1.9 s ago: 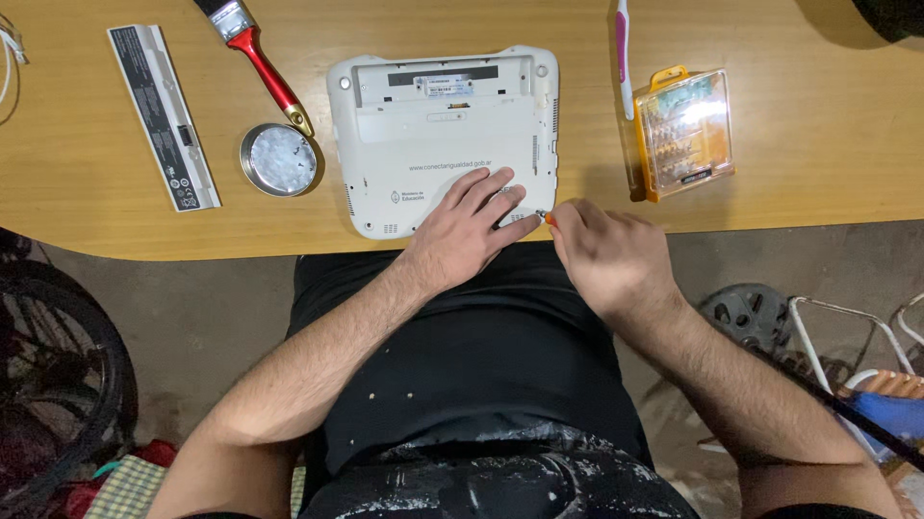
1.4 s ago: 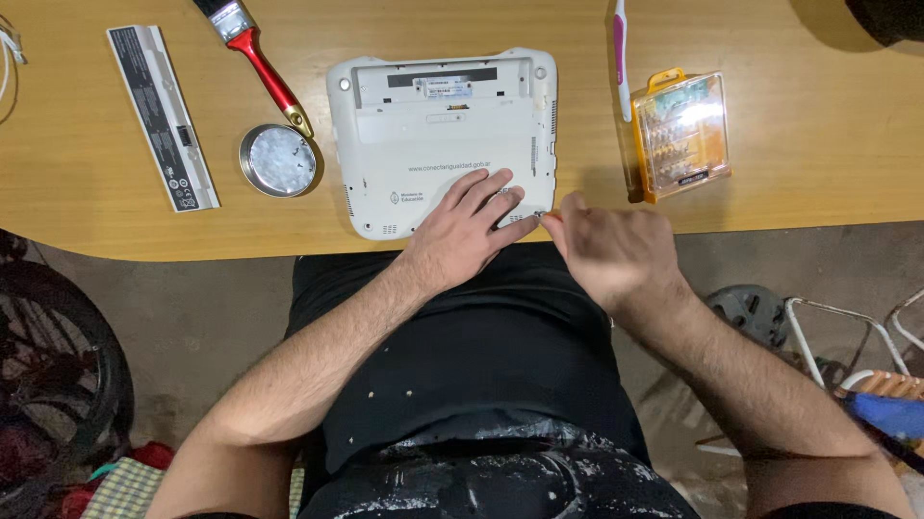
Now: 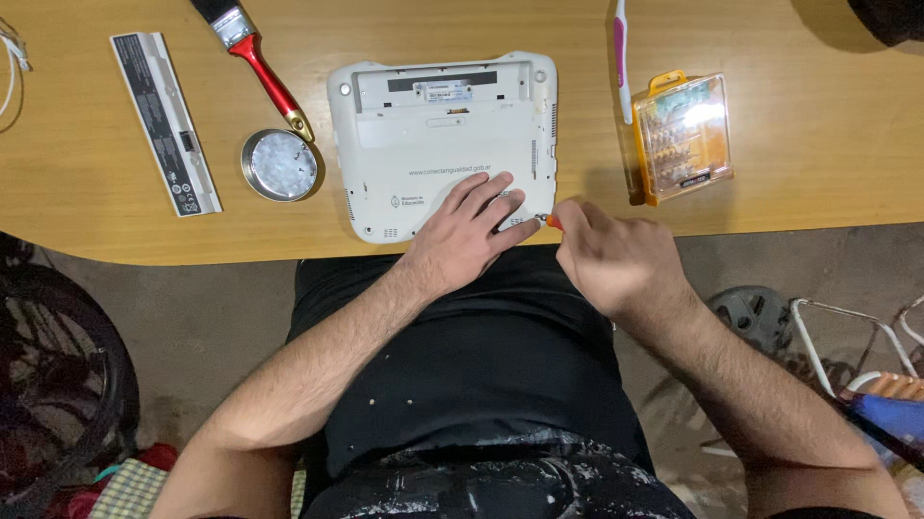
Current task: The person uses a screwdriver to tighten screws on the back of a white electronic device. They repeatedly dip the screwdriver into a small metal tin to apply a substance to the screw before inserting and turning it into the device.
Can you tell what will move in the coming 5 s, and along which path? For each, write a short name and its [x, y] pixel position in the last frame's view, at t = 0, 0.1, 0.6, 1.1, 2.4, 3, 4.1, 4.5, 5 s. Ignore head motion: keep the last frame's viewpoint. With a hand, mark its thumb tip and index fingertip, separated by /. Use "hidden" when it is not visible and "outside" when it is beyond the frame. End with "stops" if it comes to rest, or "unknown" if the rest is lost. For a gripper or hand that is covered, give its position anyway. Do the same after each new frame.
orange-handled screwdriver: [554, 222] [551, 220] [547, 222] [550, 219] [454, 206] [327, 138] [309, 146] [314, 142] [318, 140]
left hand: [522, 229]/[531, 222] [521, 229]/[531, 222] [523, 231]/[530, 223] [522, 230]/[530, 222] [345, 205]/[299, 196] [314, 175]/[225, 143] [320, 175]/[272, 150] [324, 174]/[282, 151] [304, 171]/[298, 164]
right hand: [572, 239]/[571, 226] [576, 233]/[571, 221] [569, 238]/[574, 237] [555, 230]/[572, 229] [460, 186]/[450, 198] [312, 145]/[320, 126] [294, 154]/[298, 137] [298, 146]/[302, 129] [304, 152]/[309, 132]

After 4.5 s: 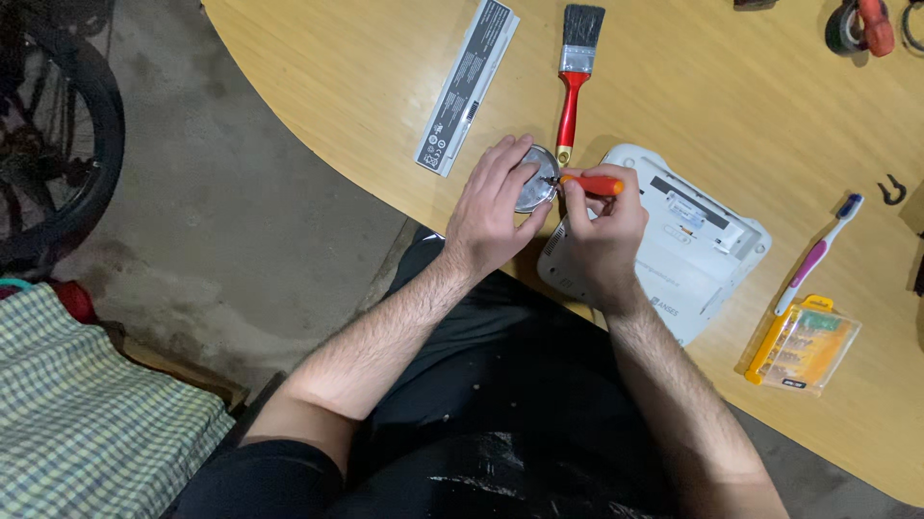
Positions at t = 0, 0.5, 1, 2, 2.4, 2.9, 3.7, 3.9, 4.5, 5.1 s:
orange-handled screwdriver: [588, 185] [590, 185] [593, 188] [590, 194] [591, 194] [677, 212] [722, 203] stops
left hand: [553, 203]/[538, 165] [540, 190]/[538, 182] [540, 190]/[538, 183] [544, 195]/[536, 192] [548, 196]/[540, 192] [544, 199]/[537, 169] [665, 244]/[664, 199] [666, 236]/[662, 197] [667, 233]/[671, 193] [670, 235]/[675, 187]
right hand: [570, 178]/[587, 170] [570, 185]/[587, 174] [576, 185]/[591, 175] [573, 192]/[589, 182] [574, 193]/[590, 184] [664, 207]/[681, 202] [711, 194]/[733, 193] stops

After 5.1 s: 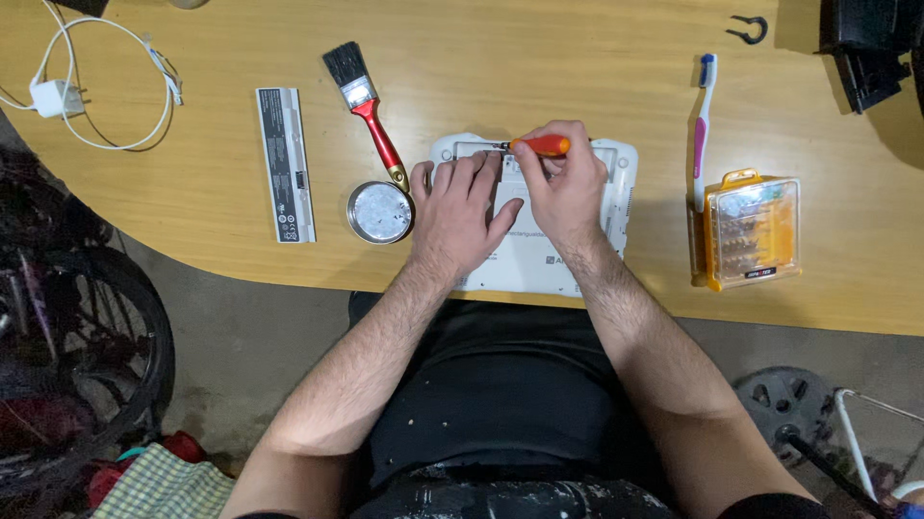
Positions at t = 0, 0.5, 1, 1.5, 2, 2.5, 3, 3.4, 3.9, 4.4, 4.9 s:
left hand: [518, 197]/[495, 153] [518, 197]/[496, 152] [517, 197]/[496, 153] [517, 197]/[496, 152] [516, 198]/[495, 154] [515, 198]/[495, 153] [516, 198]/[494, 155] [516, 199]/[495, 155] [514, 197]/[496, 153] [512, 199]/[493, 170] [510, 199]/[490, 181]
right hand: [520, 145]/[538, 137] [519, 144]/[537, 138] [522, 148]/[536, 139] [522, 150]/[536, 144] [520, 156]/[531, 154] [521, 159]/[528, 160] [522, 159]/[530, 159] [518, 157]/[528, 154] [518, 161]/[529, 150] [515, 162]/[506, 159] [498, 158]/[502, 148]

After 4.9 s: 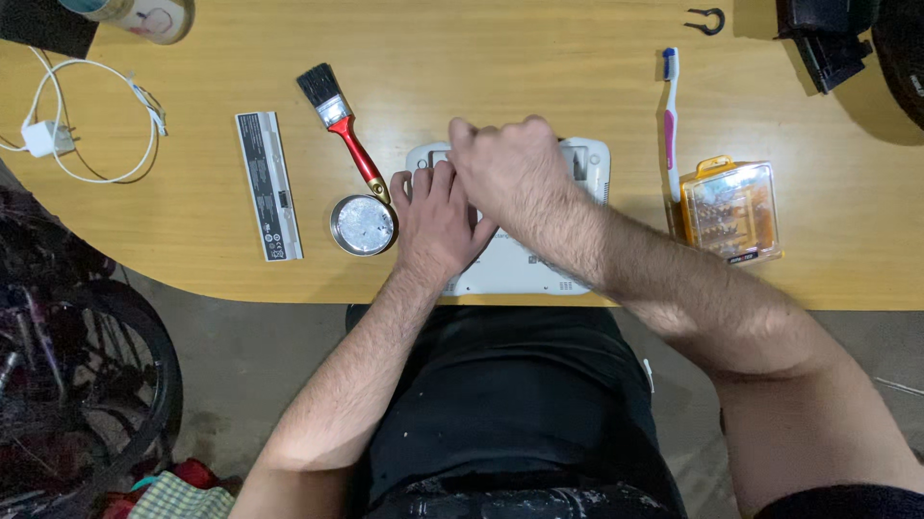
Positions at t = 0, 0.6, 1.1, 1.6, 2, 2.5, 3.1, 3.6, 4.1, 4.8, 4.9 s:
left hand: [486, 203]/[466, 186] [488, 202]/[467, 181] [491, 202]/[466, 173] [494, 201]/[467, 158] stops
right hand: [470, 163]/[473, 154] [475, 160]/[481, 153] [481, 154]/[494, 153] [487, 160]/[498, 153] [492, 156]/[512, 154] [478, 167]/[491, 159] [479, 144]/[499, 141] [491, 164]/[496, 142] [487, 161]/[506, 142] [470, 160]/[491, 138] [484, 164]/[489, 148]

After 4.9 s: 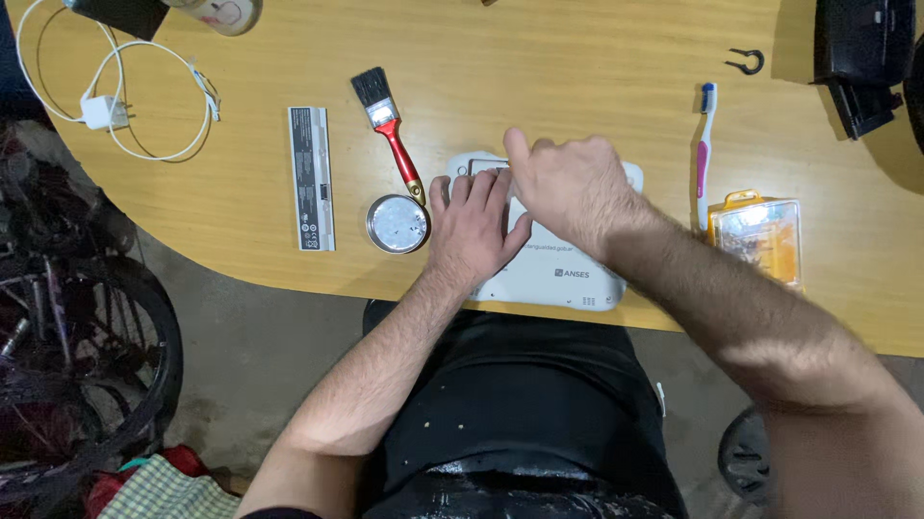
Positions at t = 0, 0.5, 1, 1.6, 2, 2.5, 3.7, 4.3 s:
orange-handled screwdriver: [515, 161] [514, 163] [513, 164] [515, 166] [545, 165] [587, 260] [483, 222] [436, 221]
left hand: [527, 213]/[508, 173] [527, 212]/[509, 171] [528, 213]/[508, 174] [528, 212]/[508, 173] [530, 213]/[506, 171] [528, 213]/[507, 163] [427, 243]/[386, 195] [421, 245]/[377, 196]
right hand: [524, 175]/[531, 161] [531, 162]/[523, 155] [537, 163]/[532, 160] [534, 166]/[535, 164] [548, 170]/[549, 159] [584, 260]/[597, 248] [477, 217]/[474, 215] [428, 227]/[429, 208]

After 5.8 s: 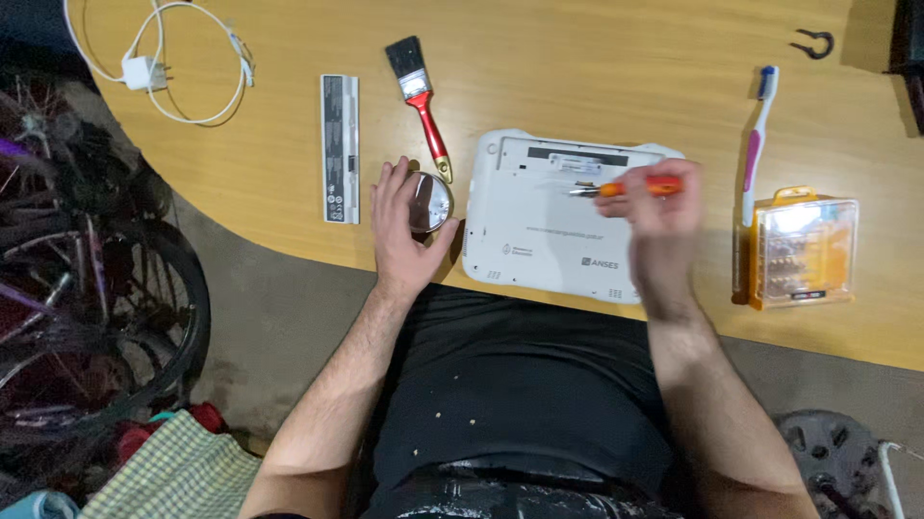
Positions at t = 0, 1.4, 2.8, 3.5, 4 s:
orange-handled screwdriver: [632, 187] [676, 182] [699, 172] [666, 161] [659, 163]
left hand: [457, 219]/[422, 177] [613, 176]/[618, 172] [619, 188]/[608, 165] stops
right hand: [636, 173]/[654, 167] [673, 177]/[703, 166] [685, 163]/[702, 156] [647, 153]/[677, 150] [640, 153]/[670, 152]

